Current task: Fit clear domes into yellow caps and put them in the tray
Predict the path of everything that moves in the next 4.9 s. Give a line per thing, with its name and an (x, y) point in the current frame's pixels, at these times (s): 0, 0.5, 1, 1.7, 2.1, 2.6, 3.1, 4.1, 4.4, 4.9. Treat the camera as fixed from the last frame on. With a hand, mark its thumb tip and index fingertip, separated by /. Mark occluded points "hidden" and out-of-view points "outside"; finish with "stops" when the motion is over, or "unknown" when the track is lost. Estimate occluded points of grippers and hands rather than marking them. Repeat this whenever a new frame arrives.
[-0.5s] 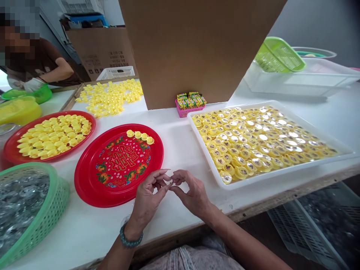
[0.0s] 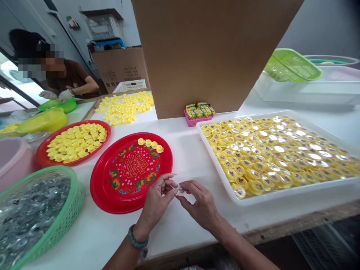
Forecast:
yellow cap: (160, 149) (160, 149) (160, 149) (160, 149) (160, 149) (158, 151) (161, 162) (176, 205) stops
clear dome with printed picture: (179, 190) (183, 189) (182, 190) (182, 190) (183, 191) (183, 189) (188, 191) (179, 203) stops
left hand: (176, 186)/(174, 175) (158, 149)/(162, 149) (162, 150)/(165, 147) (162, 149)/(165, 144) (153, 146)/(156, 141) (154, 151)/(162, 149) (162, 164)/(162, 161) (174, 205)/(181, 199) (174, 204)/(181, 199) (174, 201)/(182, 198)
right hand: (181, 194)/(180, 188) (184, 193)/(182, 186) (183, 195)/(181, 187) (183, 194)/(181, 187) (183, 195)/(181, 187) (183, 194)/(182, 186) (186, 196)/(186, 187) (183, 206)/(179, 200) stops

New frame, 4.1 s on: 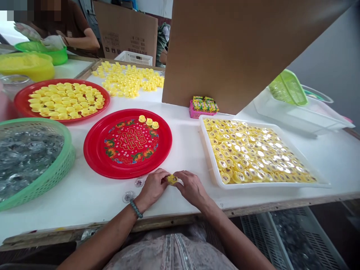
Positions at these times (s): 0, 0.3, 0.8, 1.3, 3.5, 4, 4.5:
yellow cap: (172, 179) (172, 178) (174, 178) (173, 177) (303, 149) (270, 141) hidden
clear dome with printed picture: (173, 179) (174, 178) (174, 178) (173, 179) (279, 147) (256, 141) hidden
right hand: (176, 182)/(173, 177) (176, 181)/(172, 177) (176, 180)/(174, 178) (176, 182)/(174, 179) (272, 150)/(274, 149) (256, 145)/(253, 141) (247, 145)/(240, 136)

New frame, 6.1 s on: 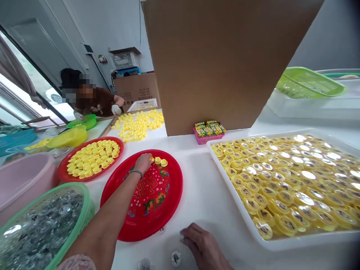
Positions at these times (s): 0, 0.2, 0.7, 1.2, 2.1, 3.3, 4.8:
yellow cap: (151, 160) (150, 165) (194, 225) (198, 234) (191, 230) (199, 233) (237, 240)
clear dome with printed picture: (182, 238) (191, 233) (214, 246) (206, 246) (200, 254) (208, 232) (236, 240)
left hand: (152, 162)/(153, 158) (151, 165)/(150, 163) (195, 230)/(197, 226) (204, 251)/(206, 233) (197, 248)/(198, 247) (191, 236)/(197, 230) unknown
right hand: (186, 238)/(180, 242) (193, 231)/(190, 232) (216, 249)/(211, 236) (207, 249)/(204, 239) (200, 258)/(194, 243) (209, 239)/(202, 227) (243, 249)/(240, 239)

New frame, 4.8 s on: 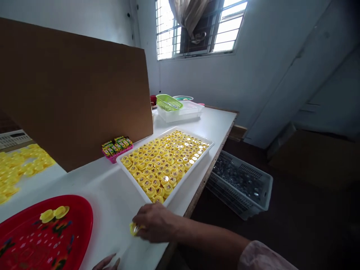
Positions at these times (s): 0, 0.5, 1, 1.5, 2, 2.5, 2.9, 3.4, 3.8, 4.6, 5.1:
yellow cap: (135, 228) (180, 159) hidden hidden hidden hidden hidden hidden hidden hidden hidden
yellow cap: (47, 216) (47, 216) (47, 216) (47, 216) (47, 216) (47, 216) (47, 216) (47, 216) (47, 216) (47, 216) (36, 225)
clear dome with printed picture: (136, 228) (180, 158) hidden hidden hidden hidden hidden hidden hidden hidden hidden
clear dome with printed picture: hidden hidden hidden hidden outside outside outside outside outside (96, 255) (98, 247)
right hand: (140, 231)/(139, 225) (182, 163)/(178, 160) (175, 165)/(169, 162) outside outside outside outside outside outside (100, 257)/(91, 252) (97, 258)/(95, 245)

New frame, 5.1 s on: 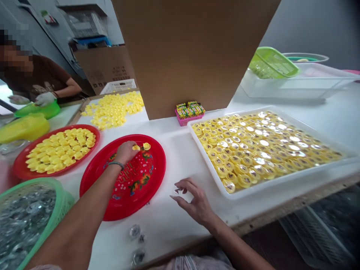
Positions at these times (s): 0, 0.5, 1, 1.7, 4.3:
yellow cap: (136, 148) (177, 204) (176, 202) (177, 203) hidden
clear dome with printed picture: (177, 191) (186, 209) (178, 203) (177, 203) hidden
left hand: (139, 150)/(138, 147) (180, 208)/(181, 201) (175, 206)/(178, 202) (172, 203)/(179, 202) (161, 215)/(157, 210)
right hand: (176, 198)/(176, 188) (187, 216)/(184, 204) (180, 206)/(175, 201) (181, 205)/(177, 204) (282, 158)/(278, 153)

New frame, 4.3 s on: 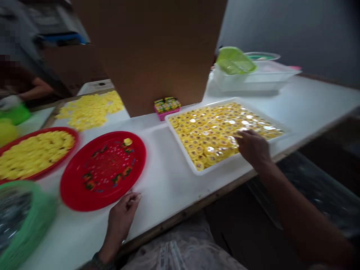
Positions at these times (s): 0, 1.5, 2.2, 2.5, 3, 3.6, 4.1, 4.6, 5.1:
clear dome with printed picture: hidden (123, 197) (116, 196) (113, 199) (121, 195) (120, 201) (128, 194) (139, 180) (144, 176)
left hand: (138, 197)/(136, 195) (120, 198)/(125, 194) (116, 201)/(114, 200) (115, 204)/(113, 200) (120, 199)/(121, 196) (124, 199)/(125, 193) (125, 189)/(125, 182) (127, 170)/(127, 165) (124, 139)/(126, 137)
right hand: (231, 136)/(230, 133) (124, 196)/(125, 197) (120, 197)/(120, 188) (119, 199)/(119, 190) (122, 195)/(125, 196) (126, 203)/(114, 197) (131, 199)/(120, 187) (138, 184)/(135, 177) (144, 181)/(141, 173)

